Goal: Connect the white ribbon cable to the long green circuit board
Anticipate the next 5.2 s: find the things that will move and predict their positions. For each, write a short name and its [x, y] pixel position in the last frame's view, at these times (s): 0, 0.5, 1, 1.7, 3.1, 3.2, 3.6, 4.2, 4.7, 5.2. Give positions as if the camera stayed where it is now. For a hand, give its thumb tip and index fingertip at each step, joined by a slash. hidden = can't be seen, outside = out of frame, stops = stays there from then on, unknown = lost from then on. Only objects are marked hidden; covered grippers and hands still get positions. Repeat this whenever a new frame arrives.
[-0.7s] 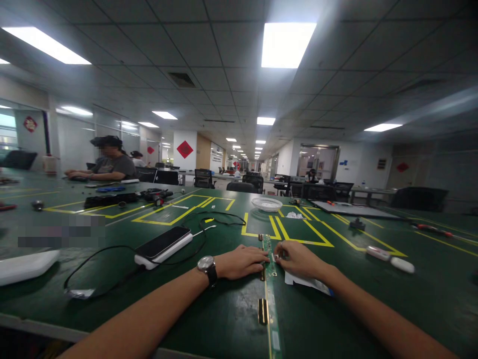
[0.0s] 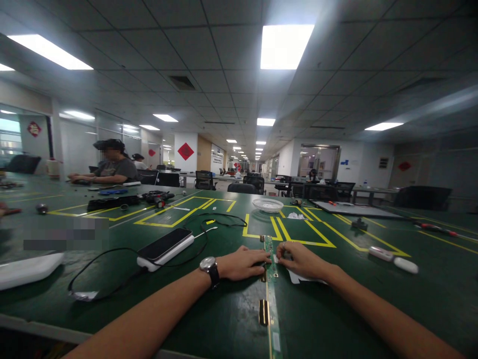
long green circuit board: [270, 285] [270, 259] [284, 245] [284, 248] [275, 284] stops
white ribbon cable: [303, 279] [312, 278] [312, 278] [312, 278] [312, 278] [328, 283] [323, 281] [311, 283] [305, 279] [308, 277]
left hand: [266, 273]/[276, 266] [264, 256]/[271, 253] [263, 263]/[268, 260] [263, 267]/[269, 261] [265, 266]/[273, 257] [268, 271]/[275, 260] [269, 274]/[277, 265] stops
right hand: [281, 261]/[280, 260] [292, 250]/[285, 250] [298, 251]/[302, 254] [294, 257]/[300, 246] [291, 253]/[286, 248] [300, 252]/[299, 248] [294, 263]/[291, 259] [283, 261]/[280, 258] [281, 261]/[277, 256] [282, 260]/[279, 260]

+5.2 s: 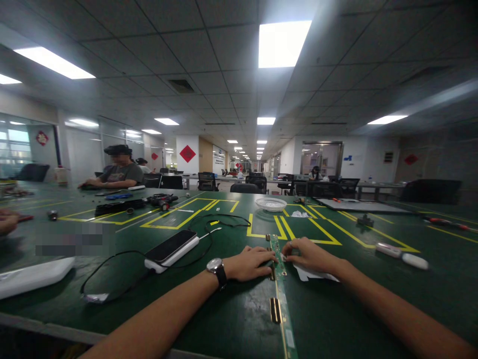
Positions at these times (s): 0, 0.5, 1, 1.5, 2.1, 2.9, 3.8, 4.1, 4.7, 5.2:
long green circuit board: [280, 283] [283, 251] [284, 247] [284, 246] [278, 286] stops
white ribbon cable: [313, 275] [323, 278] [323, 278] [323, 278] [323, 278] [322, 289] stops
left hand: [273, 273]/[281, 263] [267, 257]/[271, 250] [267, 264]/[273, 250] [267, 262]/[273, 247] [272, 270]/[280, 261] [273, 273]/[283, 267] stops
right hand: [286, 258]/[284, 259] [302, 249]/[298, 249] [297, 251]/[304, 249] unknown

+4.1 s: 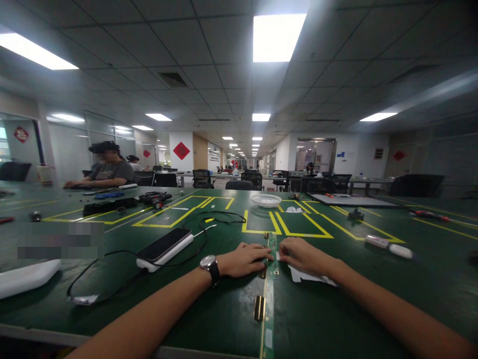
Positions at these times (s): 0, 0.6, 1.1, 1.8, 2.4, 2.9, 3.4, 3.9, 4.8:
long green circuit board: [270, 281] [270, 280] [270, 281] [270, 282] [271, 280] [262, 281] [261, 268] [277, 243] [275, 242]
left hand: [265, 267]/[277, 261] [265, 267]/[276, 262] [265, 266]/[277, 261] [265, 267]/[277, 261] [265, 267]/[277, 260] [260, 252]/[268, 247] [258, 250]/[263, 248] [256, 246]/[262, 244] [260, 257]/[263, 249]
right hand: [281, 259]/[284, 260] [283, 255]/[283, 257] [286, 259]/[282, 258] [284, 259]/[282, 258] [282, 250]/[280, 252] [297, 245]/[287, 247] [305, 247]/[289, 245] [298, 240]/[302, 245] unknown

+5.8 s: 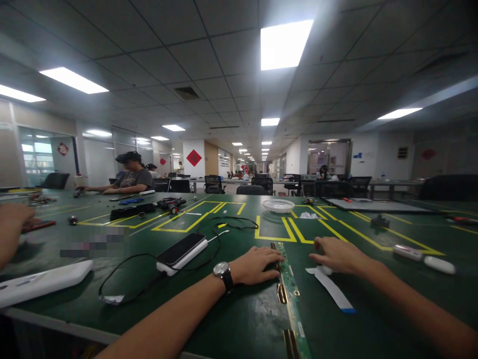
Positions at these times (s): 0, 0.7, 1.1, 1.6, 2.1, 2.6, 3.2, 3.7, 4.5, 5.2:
long green circuit board: [291, 293] [290, 295] [291, 294] [291, 293] [287, 293] [286, 291] [289, 255] [293, 252] [292, 288] [301, 292]
white ribbon cable: [332, 288] [341, 291] [332, 295] [333, 295] [331, 292] [329, 292] [341, 285] [341, 285] [341, 285] [354, 281]
left hand: [280, 276]/[287, 262] [281, 274]/[286, 265] [280, 274]/[285, 265] [280, 274]/[286, 265] [284, 278]/[287, 267] [281, 268]/[286, 263] [268, 252]/[270, 250] [270, 260]/[275, 256] [268, 255]/[275, 254] [278, 271]/[283, 269]
right hand: [309, 256]/[315, 254] [309, 268]/[305, 265] [299, 274]/[294, 271] [300, 274]/[294, 272] [297, 273]/[295, 270] [292, 267]/[290, 267] [311, 247]/[310, 249] [311, 252]/[310, 247] [296, 265]/[289, 259] [316, 260]/[317, 257]

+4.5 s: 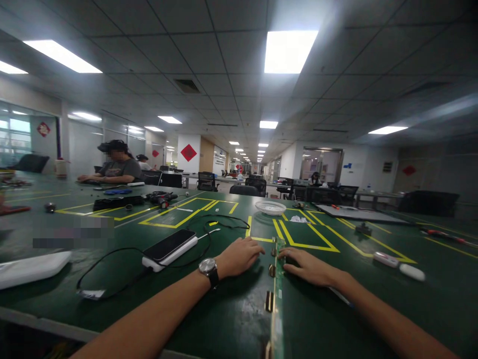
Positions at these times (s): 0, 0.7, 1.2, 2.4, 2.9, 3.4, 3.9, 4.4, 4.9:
long green circuit board: [279, 289] [287, 293] [286, 291] [289, 295] [288, 296] [286, 297] [283, 293] [278, 254] [281, 253]
white ribbon cable: [338, 294] [337, 285] [339, 288] [313, 287] [306, 286] [312, 287] [330, 287] stops
left hand: [258, 256]/[265, 255] [267, 272]/[272, 270] [269, 274]/[273, 270] [263, 270]/[278, 269] [264, 270]/[279, 269] [264, 269]/[279, 270] [260, 256]/[272, 253] [255, 250]/[264, 249] [259, 263]/[267, 262]
right hand: [284, 267]/[277, 261] [303, 263]/[304, 260] [312, 269]/[304, 261] [288, 270]/[283, 267] [286, 271]/[280, 268] [283, 270]/[282, 273] [289, 266]/[271, 265] [300, 251]/[305, 256] [292, 258]/[297, 255]

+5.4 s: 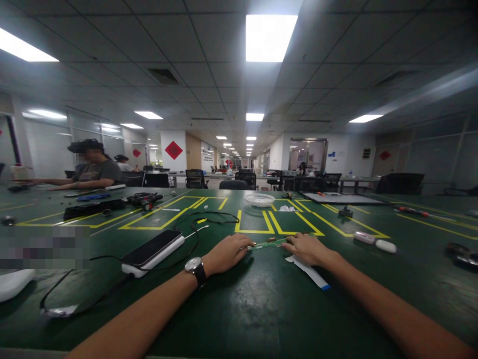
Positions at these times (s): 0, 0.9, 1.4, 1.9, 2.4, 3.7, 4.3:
long green circuit board: [269, 243] [255, 287] [256, 287] [255, 287] [256, 286] [266, 242] [267, 242]
white ribbon cable: [310, 272] [312, 272] [314, 272] [298, 278] [297, 281] [299, 271] [299, 271]
left hand: [249, 250]/[256, 249] [250, 259]/[262, 259] [251, 259]/[262, 257] [251, 259]/[262, 257] [251, 259]/[262, 258] [246, 247]/[256, 240] [247, 255]/[257, 247]
right hand: [283, 243]/[285, 241] [289, 254]/[290, 249] [291, 252]/[287, 248] [274, 258]/[270, 253] [273, 259]/[268, 253] [281, 239]/[283, 243] [278, 246]/[282, 242]

